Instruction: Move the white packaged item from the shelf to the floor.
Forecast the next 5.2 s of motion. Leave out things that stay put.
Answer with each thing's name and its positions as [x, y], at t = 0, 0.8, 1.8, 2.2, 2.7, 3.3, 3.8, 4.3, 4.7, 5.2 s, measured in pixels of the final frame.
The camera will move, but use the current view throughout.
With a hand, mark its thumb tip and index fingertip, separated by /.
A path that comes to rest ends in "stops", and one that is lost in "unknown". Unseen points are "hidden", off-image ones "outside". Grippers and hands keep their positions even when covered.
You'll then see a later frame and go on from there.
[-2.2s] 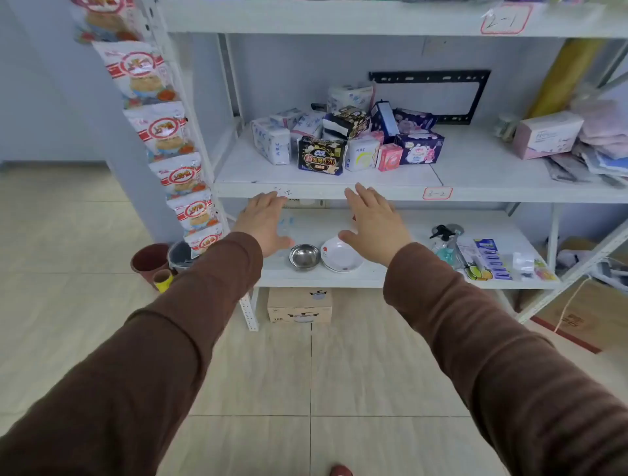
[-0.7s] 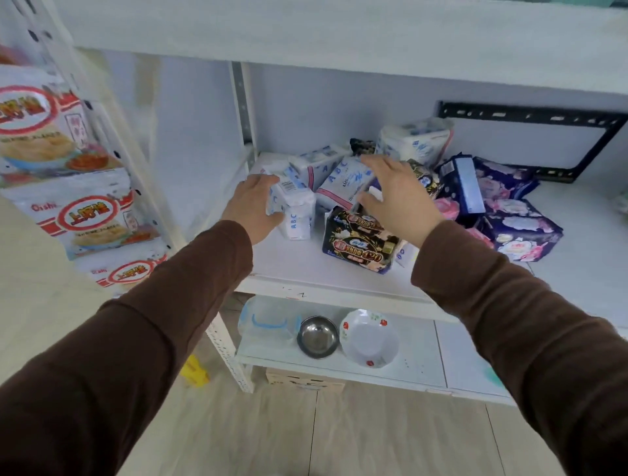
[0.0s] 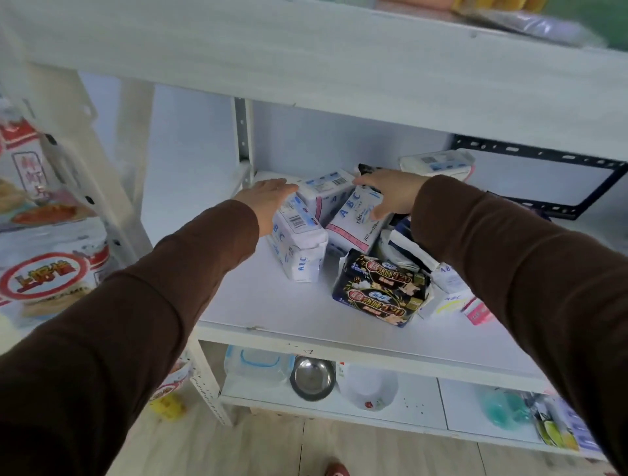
white ABC pad pack: [297, 238] [292, 248] [270, 261] [272, 265] [268, 257] [279, 325] outside outside outside outside
white ABC pad pack: [357, 219] [355, 232] [325, 224] [320, 223] [312, 202] [323, 228] [281, 419] [190, 470] [215, 466] [228, 451]
left hand: [263, 224]/[293, 183] [261, 243]/[287, 207] [244, 277]/[244, 227] [255, 282]/[255, 224] [249, 274]/[248, 225] [238, 354]/[249, 268] outside/[186, 458] outside outside outside/[195, 466]
right hand: [371, 216]/[356, 178] [379, 240]/[347, 203] [346, 228]/[342, 195] [344, 243]/[330, 194] [330, 225]/[336, 182] [345, 276]/[373, 200] outside/[333, 389] outside/[225, 449] outside/[242, 449] [242, 468]/[246, 438]

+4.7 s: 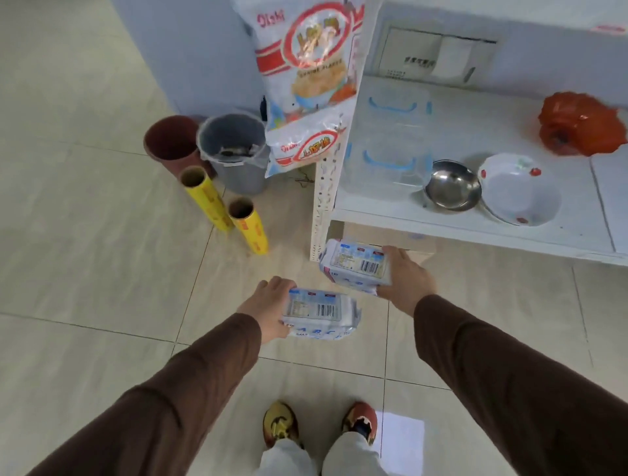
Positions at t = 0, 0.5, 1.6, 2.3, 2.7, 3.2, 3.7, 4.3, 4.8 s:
white ABC pad pack: [320, 314] [320, 302] [323, 290] stops
white ABC pad pack: [355, 265] [335, 271] [321, 267] [326, 268] stops
left hand: [290, 329]/[293, 285] [299, 310]/[304, 282] [307, 295]/[306, 274] [315, 298]/[314, 276] [364, 266]/[362, 229] outside unknown
right hand: [376, 290]/[383, 251] [352, 286]/[353, 261] [342, 276]/[336, 256] [363, 287]/[359, 267] [422, 267]/[417, 238] outside unknown

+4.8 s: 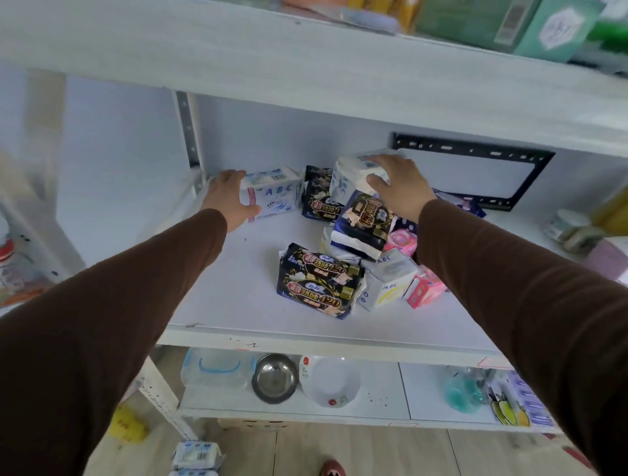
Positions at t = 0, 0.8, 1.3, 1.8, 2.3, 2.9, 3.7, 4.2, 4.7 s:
white ABC pad pack: [270, 192] [274, 191] [272, 198] [266, 207] [219, 216] [191, 244] [184, 236] [146, 453] outside
larger white ABC pad pack: [359, 177] [361, 178] [348, 180] [326, 168] [277, 163] [278, 207] [291, 183] [315, 262] [216, 416]
left hand: [259, 208]/[242, 174] [267, 209]/[261, 169] [267, 212]/[248, 186] [262, 225]/[241, 192] [223, 231]/[188, 208] [197, 254]/[162, 231] [190, 252]/[153, 223] [158, 392]/[110, 332] outside
right hand: [371, 177]/[372, 158] [391, 189]/[386, 160] [363, 191]/[358, 147] [331, 182]/[315, 135] [269, 176]/[275, 129] [270, 209]/[283, 167] [302, 201]/[313, 149] [344, 344]/[373, 268] outside/[220, 443]

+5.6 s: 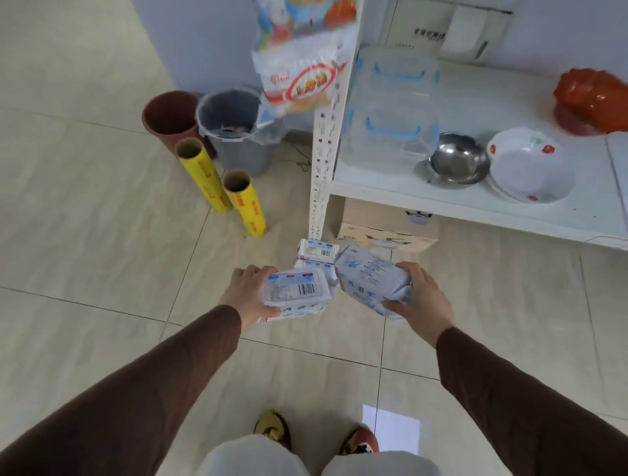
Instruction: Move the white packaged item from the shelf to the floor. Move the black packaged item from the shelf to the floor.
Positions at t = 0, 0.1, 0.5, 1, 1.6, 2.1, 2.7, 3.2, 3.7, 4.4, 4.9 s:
white ABC pad pack: [295, 293] [301, 297] [315, 300] [318, 297] [312, 295] stops
larger white ABC pad pack: [373, 280] [371, 282] [361, 286] [352, 286] [333, 295] [308, 322] [311, 320] [320, 322] stops
left hand: [280, 311]/[275, 271] [287, 313]/[284, 277] [303, 311]/[303, 283] [307, 307]/[305, 282] [288, 295]/[293, 276] [291, 336]/[293, 309] [292, 326]/[291, 306] [305, 323]/[301, 303] [423, 220]/[417, 194] outside unknown
right hand: [381, 304]/[397, 270] [379, 305]/[392, 275] [368, 304]/[378, 281] [360, 304]/[368, 283] [346, 312]/[350, 283] [323, 337]/[324, 312] [332, 333]/[331, 314] [358, 322]/[363, 299] [589, 210]/[608, 172] unknown

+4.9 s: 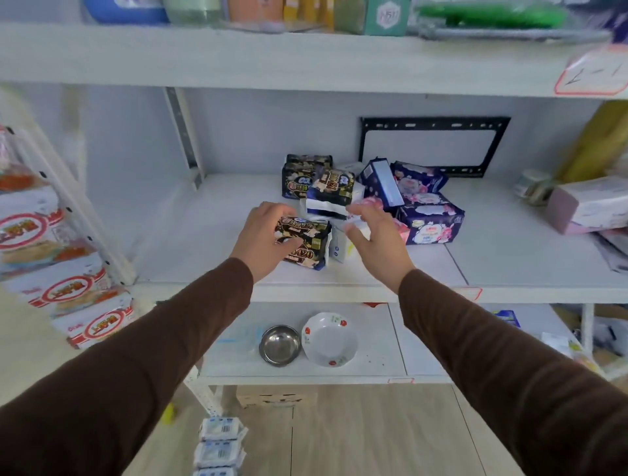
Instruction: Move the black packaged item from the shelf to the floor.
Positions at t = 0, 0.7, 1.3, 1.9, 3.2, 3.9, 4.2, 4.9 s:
black Sofy pad pack: [304, 242] [298, 240] [295, 245] [270, 284] outside [264, 461] [266, 452] [261, 450]
black Sofy pad pack: [330, 192] [332, 189] [328, 182] [318, 230] [247, 434] [266, 432] [260, 431] [257, 431]
left hand: [299, 238]/[295, 215] [298, 225]/[291, 198] [288, 246]/[285, 223] [261, 291]/[260, 264] outside/[211, 465] [249, 470]/[254, 450] [255, 457]/[258, 438] [251, 456]/[248, 439]
right hand: [348, 225]/[347, 211] [331, 179]/[359, 169] [323, 183]/[354, 165] [334, 245]/[336, 215] [259, 444]/[264, 415] [280, 437]/[278, 423] [278, 431]/[273, 420] [272, 429]/[272, 417]

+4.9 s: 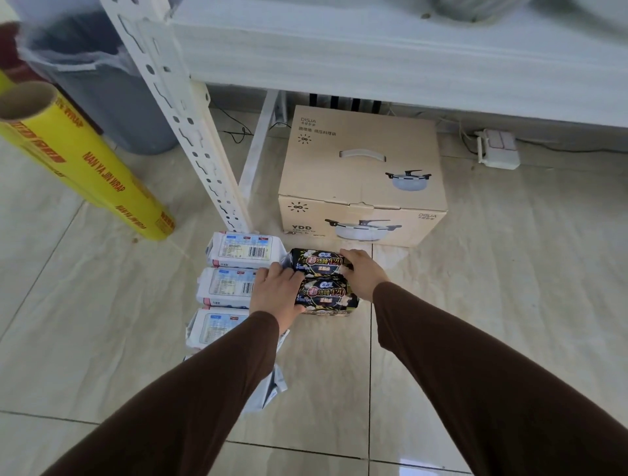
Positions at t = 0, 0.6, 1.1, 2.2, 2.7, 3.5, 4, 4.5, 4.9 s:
left hand: [307, 302]/[301, 275] [290, 298]/[294, 247] unknown
right hand: [346, 266]/[343, 249] [392, 291]/[385, 241] unknown

